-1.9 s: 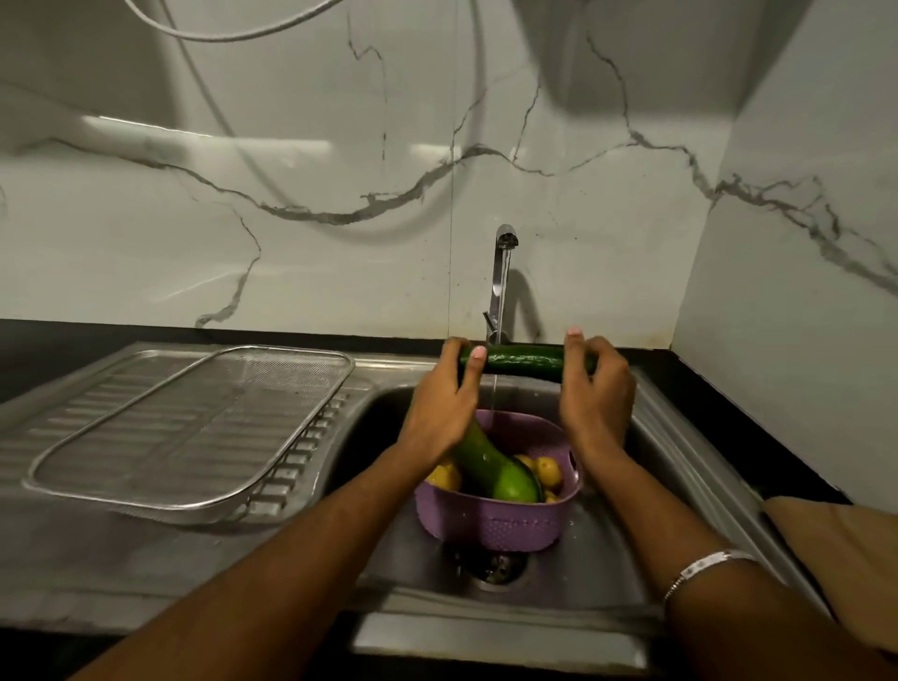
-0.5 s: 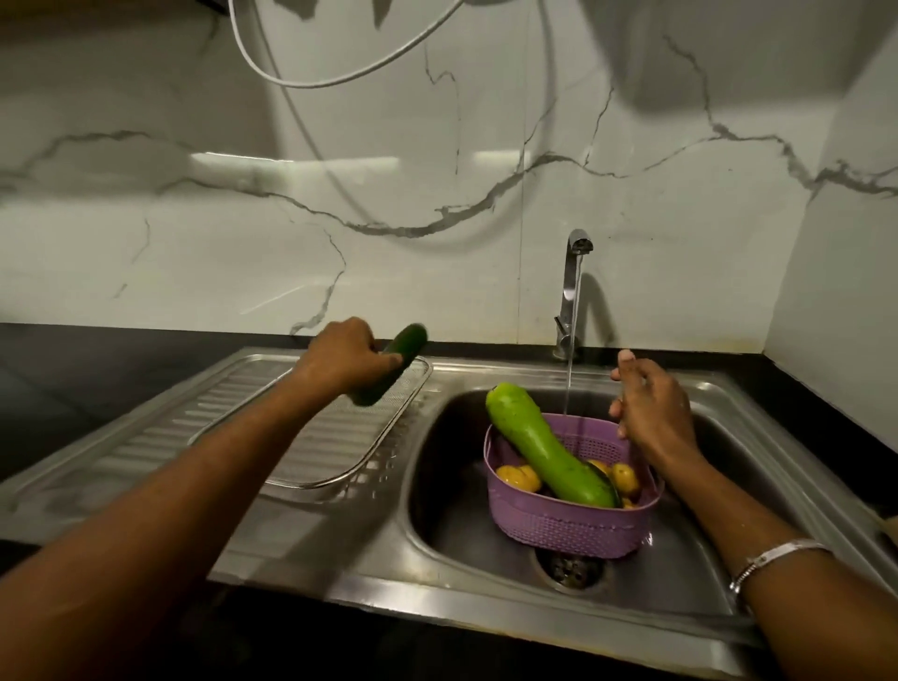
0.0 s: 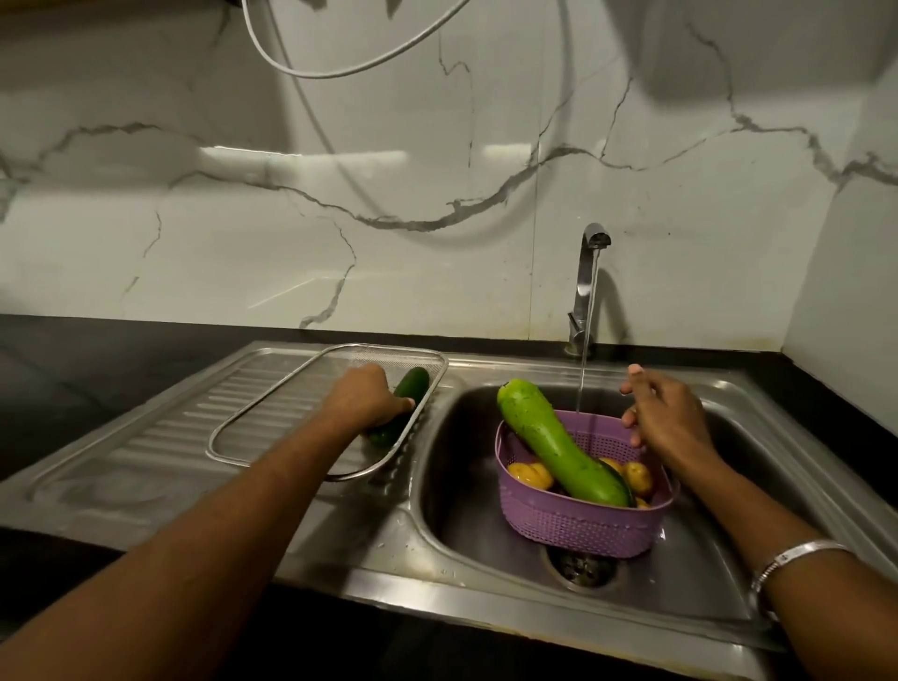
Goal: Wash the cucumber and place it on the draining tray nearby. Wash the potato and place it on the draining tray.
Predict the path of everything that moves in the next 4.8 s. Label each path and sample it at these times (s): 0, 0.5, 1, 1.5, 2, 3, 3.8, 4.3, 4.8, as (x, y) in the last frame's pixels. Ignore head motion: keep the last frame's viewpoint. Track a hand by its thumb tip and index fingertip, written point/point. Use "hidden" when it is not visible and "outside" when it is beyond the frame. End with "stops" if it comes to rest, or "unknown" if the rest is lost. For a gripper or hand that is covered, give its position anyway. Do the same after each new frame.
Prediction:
small yellow potato: (638, 476) (638, 476) (628, 443) (618, 414) (585, 378) (587, 391) (584, 389) (589, 396) (590, 403)
left hand: (413, 401)/(381, 411) (478, 353)/(455, 342) (611, 461)/(607, 454) (585, 409)/(594, 411) (569, 374)/(591, 374) (582, 392)/(581, 383) (582, 396)/(583, 382) (591, 409)/(589, 397) (592, 406)/(595, 411)
right hand: (637, 366)/(622, 387) (617, 405)/(623, 417) (630, 488)/(613, 467) (623, 410)/(617, 411) (576, 381)/(585, 362) (593, 387)/(592, 375) (588, 383)/(586, 376) (602, 386)/(590, 389) (601, 384)/(591, 390)

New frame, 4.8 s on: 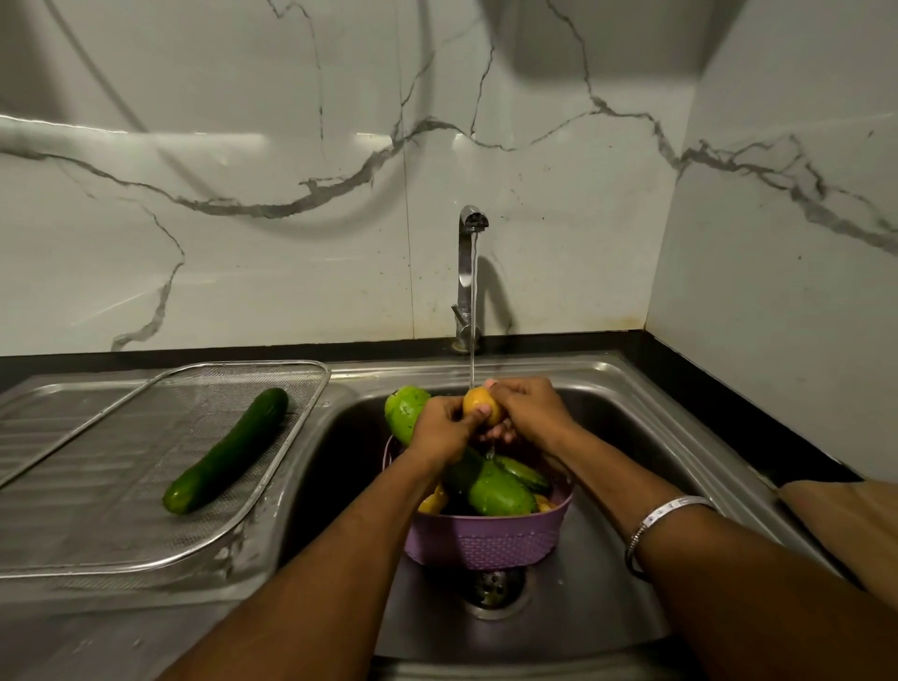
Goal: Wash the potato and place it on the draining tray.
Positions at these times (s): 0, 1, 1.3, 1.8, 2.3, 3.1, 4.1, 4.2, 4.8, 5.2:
small yellow potato: (483, 406) (479, 403) (480, 403) (482, 398) (484, 395) (477, 383) (470, 388) (474, 392) stops
left hand: (485, 407)/(489, 411) (480, 406)/(484, 404) (485, 409)/(485, 406) (487, 403)/(490, 401) (485, 403)/(490, 402) (483, 396)/(480, 393) (481, 397)/(478, 387) (492, 401)/(482, 378) (501, 409)/(490, 390) (499, 406)/(487, 385)
right hand: (492, 381)/(483, 389) (489, 378)/(484, 377) (483, 378)/(479, 379) (483, 374)/(481, 371) (490, 370)/(486, 372) (477, 362)/(476, 375) (476, 378)/(471, 378) (481, 372)/(477, 385) stops

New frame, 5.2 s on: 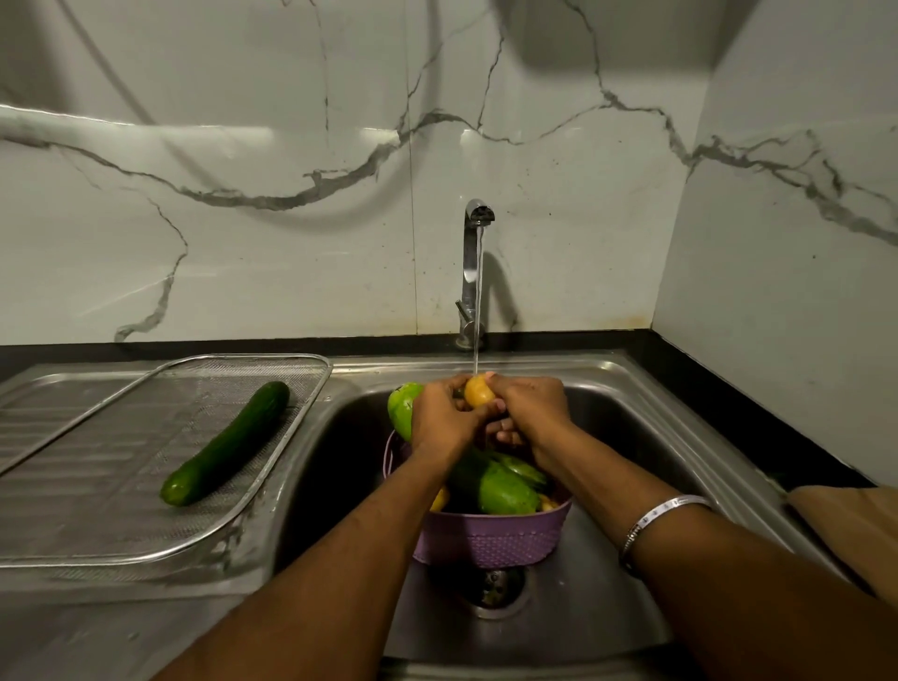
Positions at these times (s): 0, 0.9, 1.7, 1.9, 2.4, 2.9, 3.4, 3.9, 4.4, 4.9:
small yellow potato: (480, 392) (486, 393) (483, 386) (481, 390) (477, 393) (478, 389) (490, 384) (480, 368) (482, 372) (492, 367)
left hand: (502, 404)/(490, 383) (470, 370)/(468, 389) (475, 378)/(485, 370) (471, 379)/(484, 373) (466, 378)/(479, 375) (455, 376)/(481, 377) (471, 379)/(489, 367) (471, 362)/(463, 352) (476, 366)/(466, 357) (481, 364)/(479, 351)
right hand: (488, 375)/(485, 389) (490, 377)/(474, 376) (495, 365)/(480, 366) (485, 378)/(478, 369) (477, 378)/(473, 371) (490, 379)/(477, 368) (497, 361)/(493, 370) (501, 365)/(490, 357) (504, 371)/(496, 375) (516, 369)/(505, 368)

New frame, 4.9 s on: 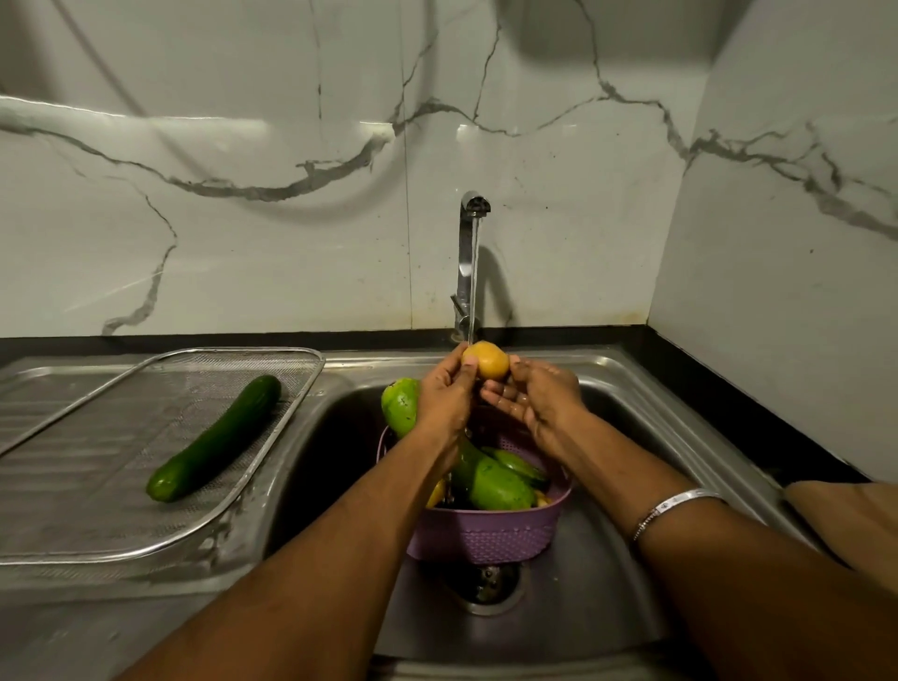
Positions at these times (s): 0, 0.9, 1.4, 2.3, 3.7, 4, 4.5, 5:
small yellow potato: (487, 361) (488, 389) (484, 395) (478, 404) hidden (464, 371) (474, 387) (491, 384)
left hand: (476, 358)/(474, 344) (478, 355)/(492, 380) (449, 363)/(472, 398) (456, 394)/(477, 413) (460, 366)/(466, 373) (443, 352)/(470, 373) (460, 357)/(471, 372) (477, 364)/(489, 373)
right hand: (511, 363)/(500, 362) (488, 351)/(484, 368) (467, 359)/(467, 379) (484, 359)/(494, 396) (450, 366)/(444, 378) (463, 353)/(449, 381) (473, 350)/(459, 399) (484, 383)/(471, 375)

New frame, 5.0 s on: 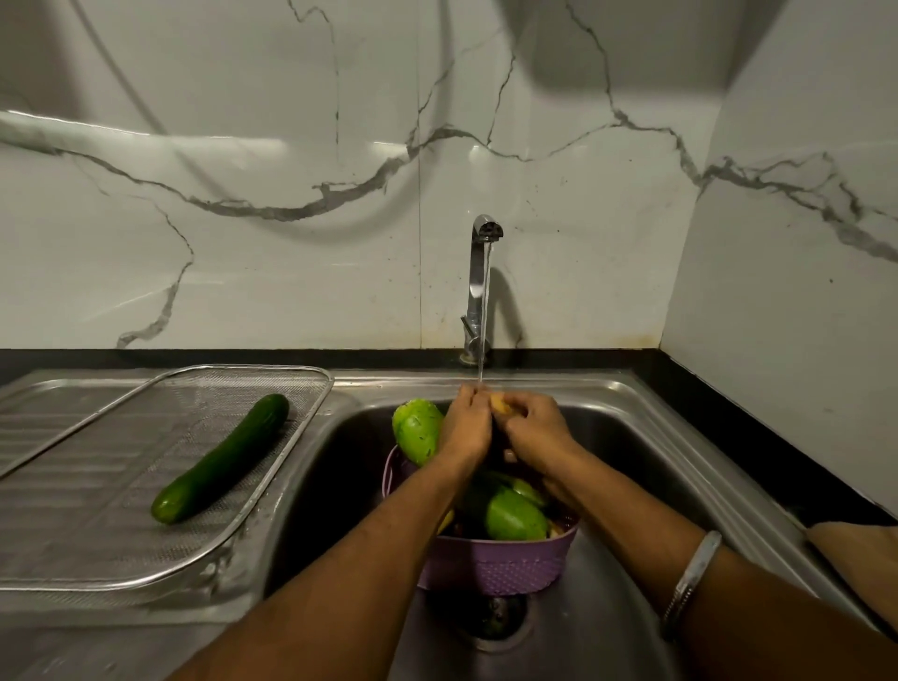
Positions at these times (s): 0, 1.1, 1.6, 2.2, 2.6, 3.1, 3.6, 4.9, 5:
left hand: (487, 387)/(499, 397) (483, 396)/(499, 396) (481, 390)/(491, 399) (490, 388)/(497, 407) (469, 393)/(479, 402) (471, 388)/(481, 403) (481, 387)/(486, 406) (476, 396)/(475, 405) (479, 395)/(477, 405)
right hand: (493, 407)/(480, 398) (489, 399)/(480, 397) (487, 405)/(473, 392) (494, 392)/(476, 392) (484, 398)/(471, 405) (491, 399)/(480, 404) (494, 391)/(490, 404) (479, 428)/(469, 401) (480, 428)/(470, 405)

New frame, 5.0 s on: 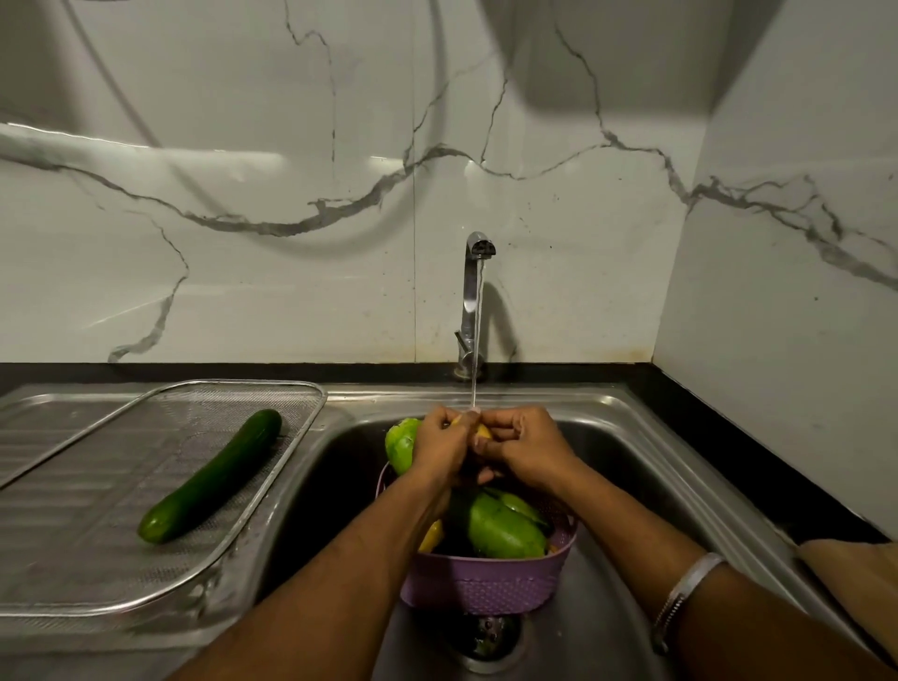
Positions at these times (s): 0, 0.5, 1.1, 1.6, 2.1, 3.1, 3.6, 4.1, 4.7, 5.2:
left hand: (472, 410)/(470, 420) (467, 409)/(467, 423) (466, 410)/(469, 423) (476, 406)/(490, 416) (473, 409)/(479, 415) (478, 402)/(487, 424) (481, 392)/(484, 411) (473, 403)/(481, 432) (449, 395)/(483, 441) (464, 393)/(472, 429)
right hand: (473, 444)/(463, 420) (477, 451)/(462, 421) (478, 453)/(463, 421) (496, 418)/(486, 423) (493, 422)/(482, 417) (491, 405)/(479, 421) (492, 384)/(479, 431) (492, 400)/(487, 423) (470, 397)/(470, 413) (497, 397)/(478, 448)

